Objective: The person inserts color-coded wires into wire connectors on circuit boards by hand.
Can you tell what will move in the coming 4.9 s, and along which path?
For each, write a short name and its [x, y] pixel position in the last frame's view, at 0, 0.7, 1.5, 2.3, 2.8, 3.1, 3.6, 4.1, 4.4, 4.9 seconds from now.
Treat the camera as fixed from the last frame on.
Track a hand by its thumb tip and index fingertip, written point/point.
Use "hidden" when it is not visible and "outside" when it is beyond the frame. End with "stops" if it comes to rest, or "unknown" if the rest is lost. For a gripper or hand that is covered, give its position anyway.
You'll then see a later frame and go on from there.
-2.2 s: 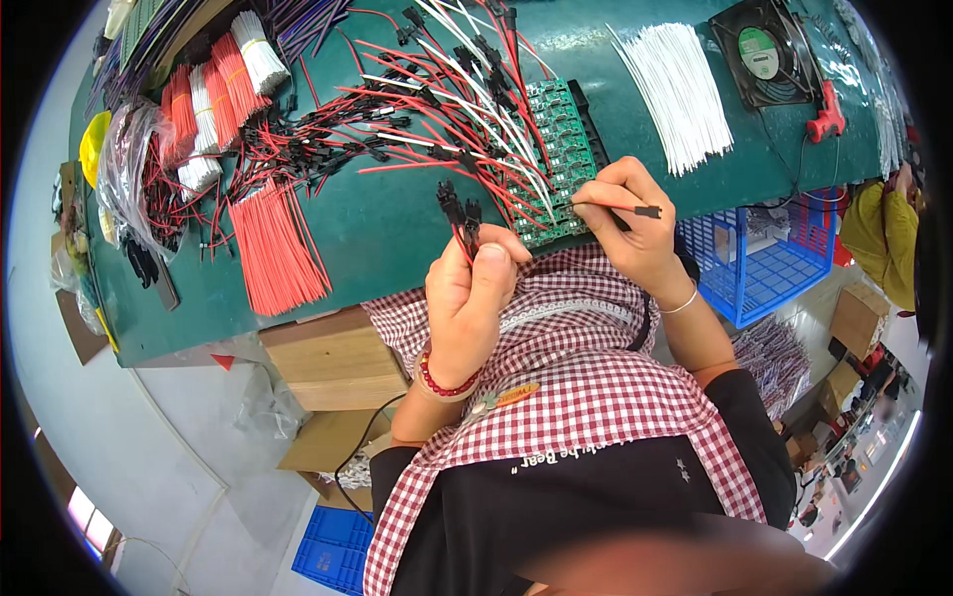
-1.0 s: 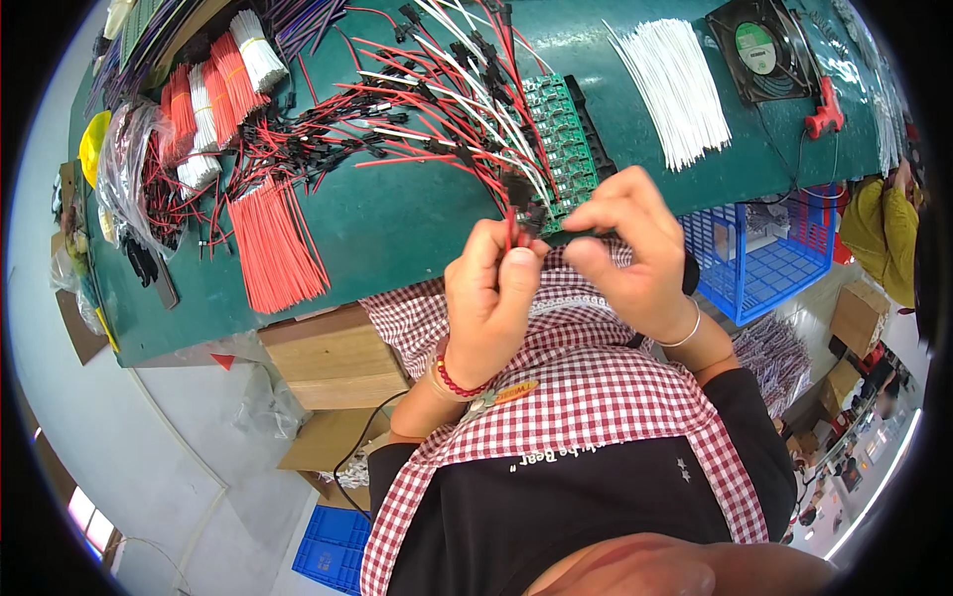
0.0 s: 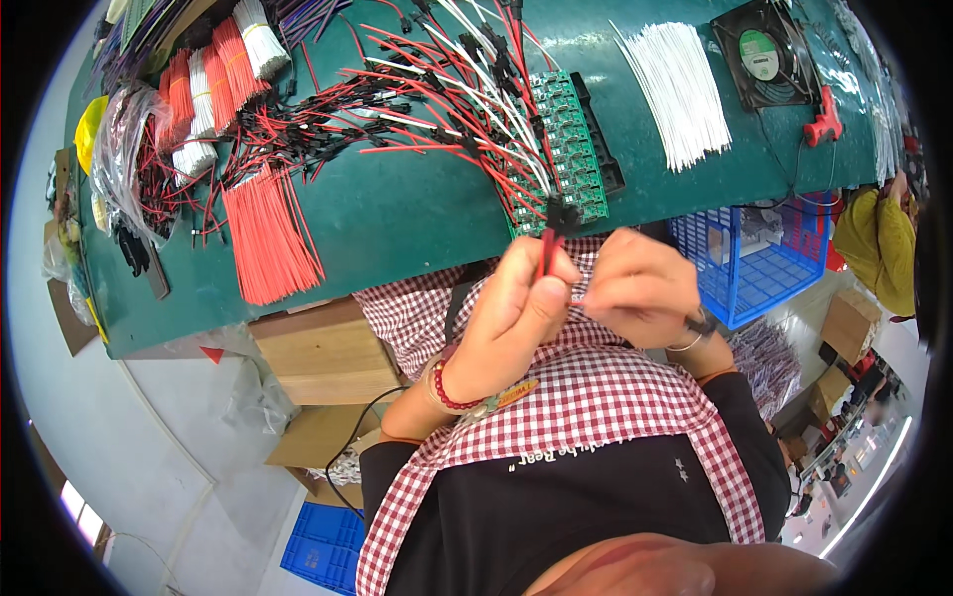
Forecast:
bunch of red-black connector wires: [551, 238] [454, 206] [456, 208] [322, 121] hidden hidden hidden hidden hidden hidden
red-black wire with black connector: [643, 310] [615, 205] [581, 188] hidden hidden hidden hidden hidden hidden hidden
bunch of red wires: hidden hidden hidden hidden hidden hidden hidden [238, 210] [250, 241] [355, 221]
bunch of white wires: hidden hidden hidden hidden hidden hidden hidden [696, 97] [738, 97] [691, 117]
left hand: [551, 276]/[556, 272] [480, 240]/[487, 233] [478, 240]/[487, 233] [341, 143]/[346, 147] [309, 162]/[297, 158] [293, 202]/[273, 218] [266, 206]/[262, 215] [243, 217]/[245, 222] [226, 234]/[236, 220] [365, 209]/[371, 194]
right hand: [583, 300]/[585, 284] [590, 213]/[590, 202] [575, 213]/[584, 205] [591, 203]/[603, 192] [692, 133]/[701, 123] [675, 106]/[691, 106] [699, 98]/[706, 102] [692, 101]/[703, 107] [714, 107]/[708, 106] [669, 120]/[667, 115]

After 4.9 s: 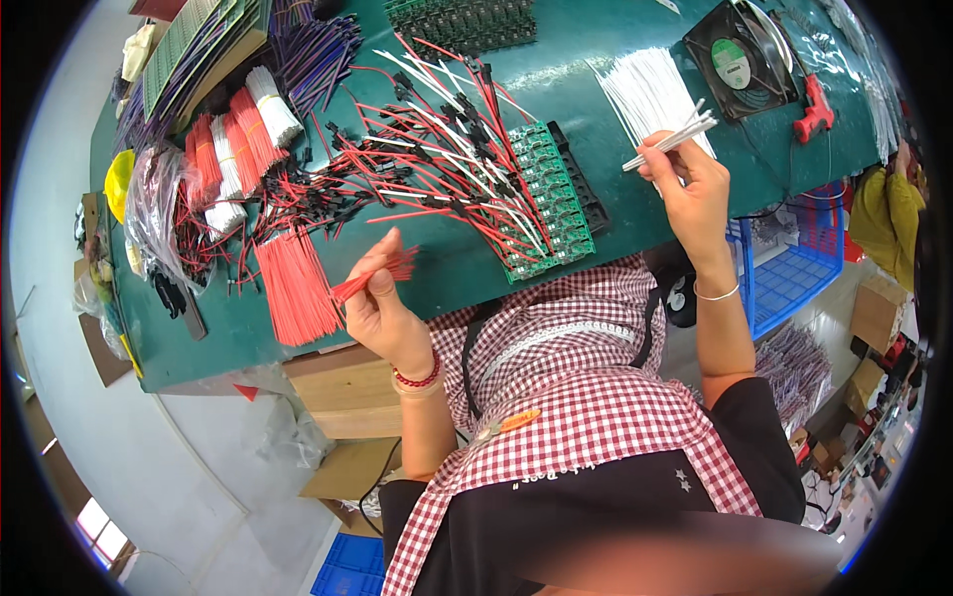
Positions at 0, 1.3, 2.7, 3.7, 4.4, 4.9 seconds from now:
bunch of red wires: [369, 276] [514, 83] [514, 81] [452, 60] [516, 88] [521, 93]
bunch of white wires: [669, 142] [580, 91] [560, 96] [554, 92] [598, 86] [586, 99]
left hand: [377, 265]/[381, 252] [518, 97]/[510, 85] [512, 93]/[505, 84] [474, 62]/[469, 47] [519, 95]/[510, 86] [525, 102]/[518, 95]
right hand: [647, 150]/[646, 144] [565, 113]/[562, 111] [552, 118]/[551, 115] [555, 116]/[546, 110] [582, 109]/[587, 112] [568, 118]/[572, 115]

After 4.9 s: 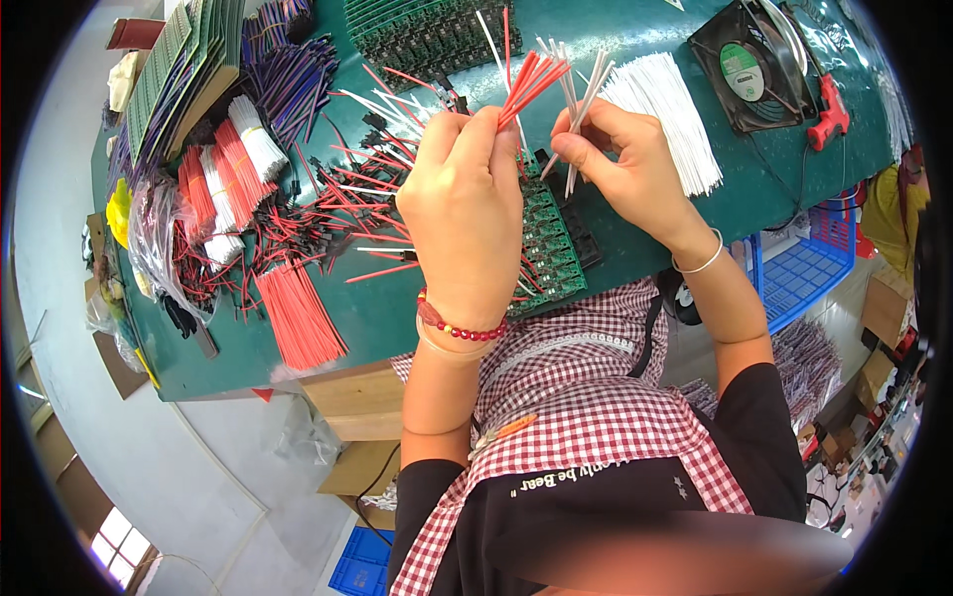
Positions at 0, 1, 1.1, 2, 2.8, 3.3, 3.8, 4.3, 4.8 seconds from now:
bunch of red wires: [502, 122] [455, 127] [474, 141] [510, 147] stops
bunch of white wires: [576, 119] [574, 127] [573, 127] [548, 136] [553, 140] [546, 136] [646, 108] [639, 138] [601, 160]
left hand: [507, 132]/[499, 124] [486, 126]/[468, 102] [486, 137]/[469, 114] [517, 162]/[500, 136] [516, 158]/[506, 138] stops
right hand: [556, 142]/[562, 137] [556, 148]/[557, 142] [557, 145]/[557, 139] [548, 159]/[533, 107] [554, 167]/[541, 116] [549, 171]/[535, 113] [617, 136]/[620, 131] [615, 162]/[618, 159] [578, 184]/[579, 176]

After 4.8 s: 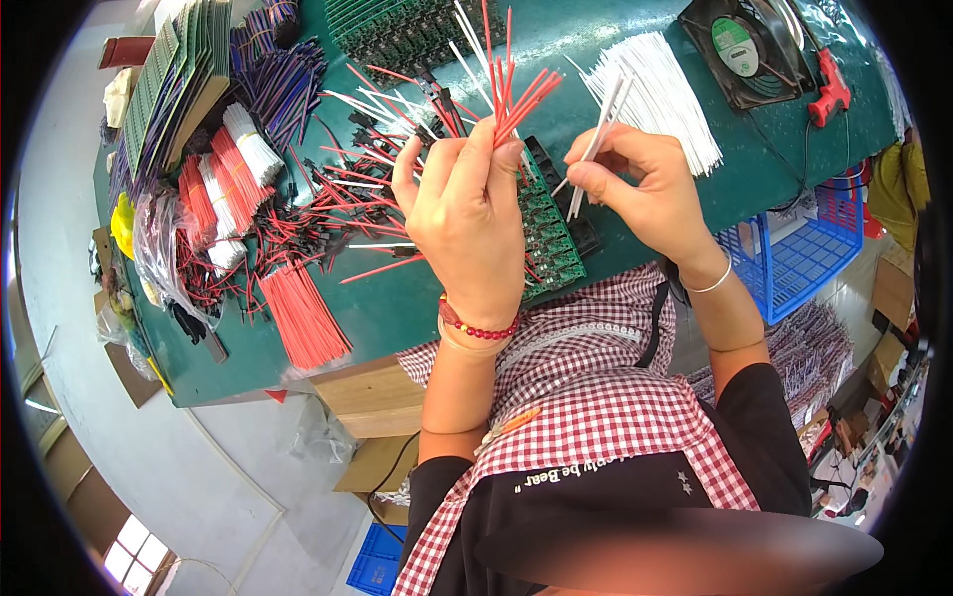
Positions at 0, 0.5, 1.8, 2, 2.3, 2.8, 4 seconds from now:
bunch of red wires: [499, 137] [500, 153] [507, 159] [507, 159] [507, 159] [492, 156] [379, 323]
bunch of white wires: [594, 145] [579, 140] [562, 140] [561, 140] [560, 140] [564, 151] [608, 144]
left hand: [510, 142]/[494, 123] [516, 151]/[497, 138] [518, 162]/[504, 151] unknown
right hand: [572, 170]/[572, 162] [563, 171]/[563, 162] [549, 181]/[557, 170] [550, 182]/[556, 168] [549, 183]/[555, 168] [570, 177]/[576, 164] [589, 172]/[591, 163]

